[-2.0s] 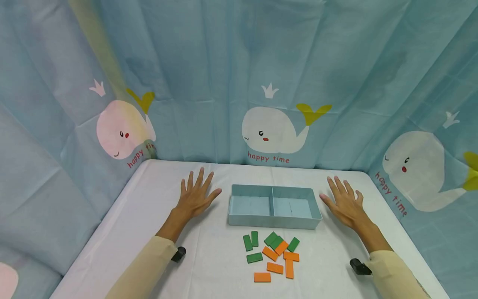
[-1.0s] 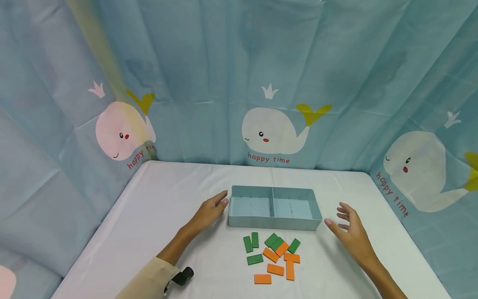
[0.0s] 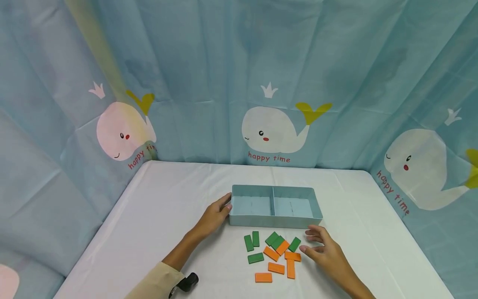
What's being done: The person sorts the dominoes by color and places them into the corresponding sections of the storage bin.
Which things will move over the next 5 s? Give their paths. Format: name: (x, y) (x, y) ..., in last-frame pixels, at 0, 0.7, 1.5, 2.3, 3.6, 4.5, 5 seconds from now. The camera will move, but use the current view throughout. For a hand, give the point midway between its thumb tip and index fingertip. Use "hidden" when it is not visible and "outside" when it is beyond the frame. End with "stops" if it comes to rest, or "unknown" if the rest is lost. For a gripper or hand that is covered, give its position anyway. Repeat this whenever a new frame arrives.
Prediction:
green domino: (295, 244) (295, 244) (296, 240) (296, 240) (285, 230) (273, 220) (268, 216)
right hand: (299, 237) (290, 241) (292, 240) (292, 241) (282, 231) (272, 221) (266, 217)

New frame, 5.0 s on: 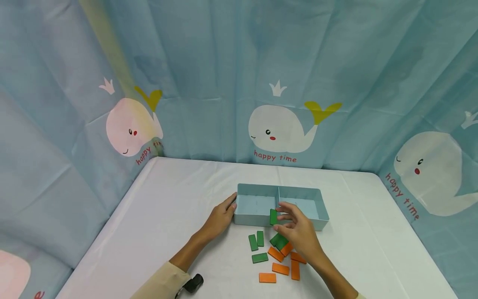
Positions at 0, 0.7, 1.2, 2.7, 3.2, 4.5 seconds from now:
green domino: (273, 217) (266, 209) (260, 205) (247, 200) (245, 200) (240, 202)
right hand: (272, 217) (264, 208) (257, 204) (243, 197) stops

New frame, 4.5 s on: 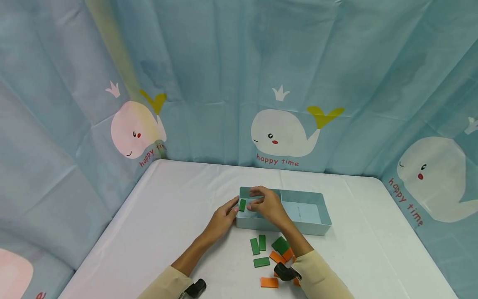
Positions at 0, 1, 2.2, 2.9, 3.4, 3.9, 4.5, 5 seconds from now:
right hand: (244, 199) (258, 212) (274, 237) (278, 241) (278, 244) (280, 245) (281, 244) (279, 240)

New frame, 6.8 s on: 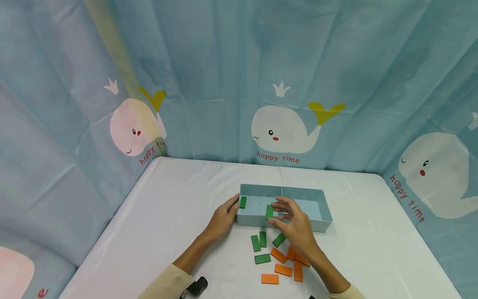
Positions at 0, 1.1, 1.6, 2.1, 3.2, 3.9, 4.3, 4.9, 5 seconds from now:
green domino: (270, 212) (260, 202) (258, 199) (256, 197) (252, 196) (250, 202) stops
right hand: (268, 211) (258, 201) (254, 197) (252, 196) (246, 197) (245, 200) (245, 199) (249, 198) (250, 198)

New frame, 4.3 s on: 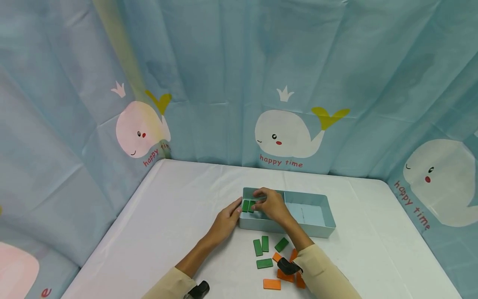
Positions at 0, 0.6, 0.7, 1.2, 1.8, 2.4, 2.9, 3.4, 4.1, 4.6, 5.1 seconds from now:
right hand: (248, 202) (251, 201) (253, 201) (257, 206) (265, 223) (271, 235) (276, 241) (277, 243) stops

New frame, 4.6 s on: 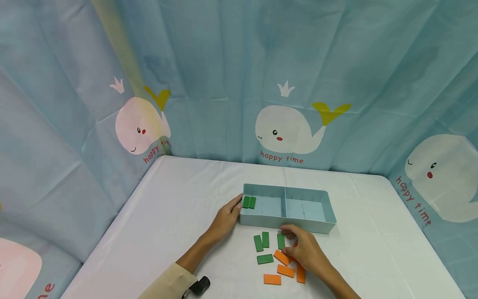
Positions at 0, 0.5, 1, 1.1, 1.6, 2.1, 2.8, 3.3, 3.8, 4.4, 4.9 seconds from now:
green domino: (281, 241) (280, 240) (278, 235) (277, 234) (278, 222) (276, 212) (269, 203) (265, 200) (262, 199) stops
right hand: (276, 243) (276, 242) (274, 235) (274, 234) (274, 223) (274, 213) (266, 203) (262, 199) (259, 197) (254, 197) (254, 199)

